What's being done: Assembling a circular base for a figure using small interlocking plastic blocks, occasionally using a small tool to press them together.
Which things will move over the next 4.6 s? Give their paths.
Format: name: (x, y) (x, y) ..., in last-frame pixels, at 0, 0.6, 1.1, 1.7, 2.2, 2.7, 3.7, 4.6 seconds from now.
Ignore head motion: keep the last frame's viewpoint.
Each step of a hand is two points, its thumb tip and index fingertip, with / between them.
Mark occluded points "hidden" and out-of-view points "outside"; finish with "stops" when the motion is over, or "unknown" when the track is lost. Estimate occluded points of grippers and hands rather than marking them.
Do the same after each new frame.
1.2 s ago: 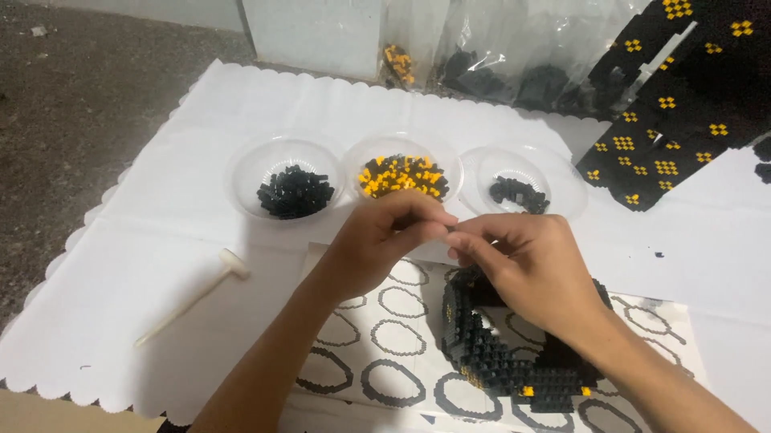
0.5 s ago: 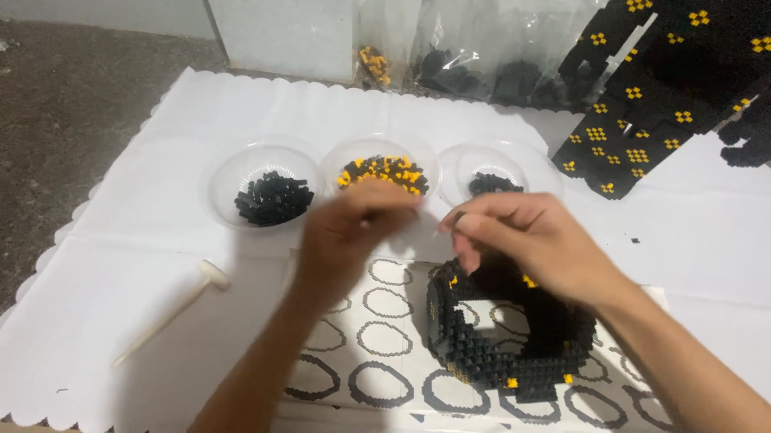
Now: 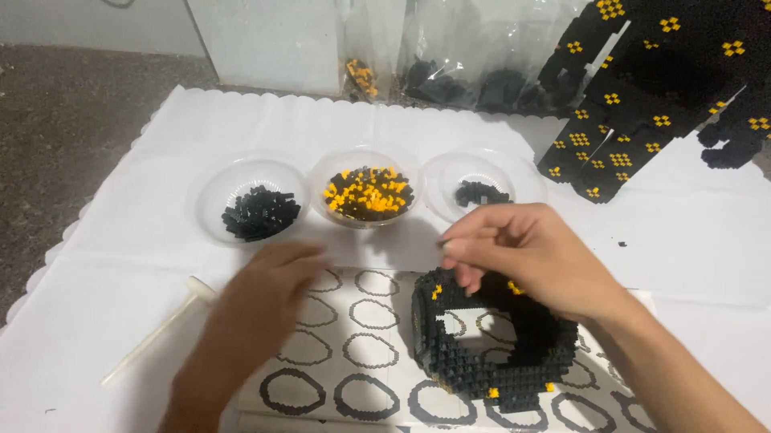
black ring-shaped block assembly: (495, 336) (496, 335) (506, 354) (495, 370) (491, 370) (496, 374) (496, 377) (486, 321)
left hand: (312, 285)/(334, 261) (432, 280)/(438, 259) (453, 317)/(453, 303) (448, 345)/(445, 336) (443, 346)/(444, 338) (446, 353)/(446, 337) (441, 347)/(446, 334) (277, 331)/(273, 303)
right hand: (452, 249)/(443, 255) (449, 304)/(440, 254) (488, 296)/(469, 268) (489, 310)/(460, 291) (488, 311)/(459, 293) (492, 309)/(462, 292) (487, 310)/(464, 292) (453, 266)/(445, 247)

